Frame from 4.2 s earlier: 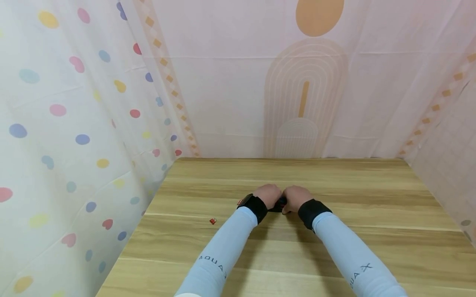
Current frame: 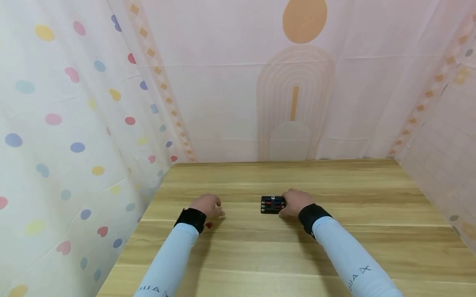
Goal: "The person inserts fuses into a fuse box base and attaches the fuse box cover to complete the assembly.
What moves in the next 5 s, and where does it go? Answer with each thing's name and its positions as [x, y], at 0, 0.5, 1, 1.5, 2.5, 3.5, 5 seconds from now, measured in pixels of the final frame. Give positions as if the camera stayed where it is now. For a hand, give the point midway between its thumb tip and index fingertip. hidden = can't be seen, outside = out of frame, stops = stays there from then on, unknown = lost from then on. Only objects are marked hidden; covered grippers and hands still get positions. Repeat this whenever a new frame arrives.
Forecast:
red blade fuse: [209, 225] [209, 225] [209, 225] [210, 224] [211, 223] [212, 221] [224, 211]
left hand: [212, 209] [207, 214] [201, 223] [199, 226] [201, 222] [202, 222] [213, 211]

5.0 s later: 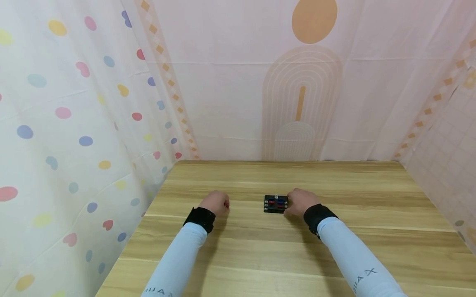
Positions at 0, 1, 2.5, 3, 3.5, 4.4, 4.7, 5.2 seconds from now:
red blade fuse: [228, 209] [242, 199] [266, 198] [271, 200] [273, 201] hidden hidden hidden
left hand: [216, 208] [230, 200] [253, 198] [258, 201] [260, 204] stops

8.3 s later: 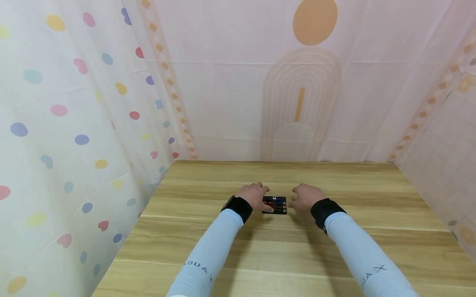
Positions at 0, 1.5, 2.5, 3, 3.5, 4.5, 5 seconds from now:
clear plastic fuse box cover: [297, 213] [302, 212] [298, 206] [289, 202] [280, 201] [272, 204] [270, 204]
left hand: [260, 199] [256, 204] [255, 205] [253, 206] [252, 209] stops
right hand: [280, 197] [291, 215] [287, 199] [280, 198] [271, 198] [264, 206] [263, 207]

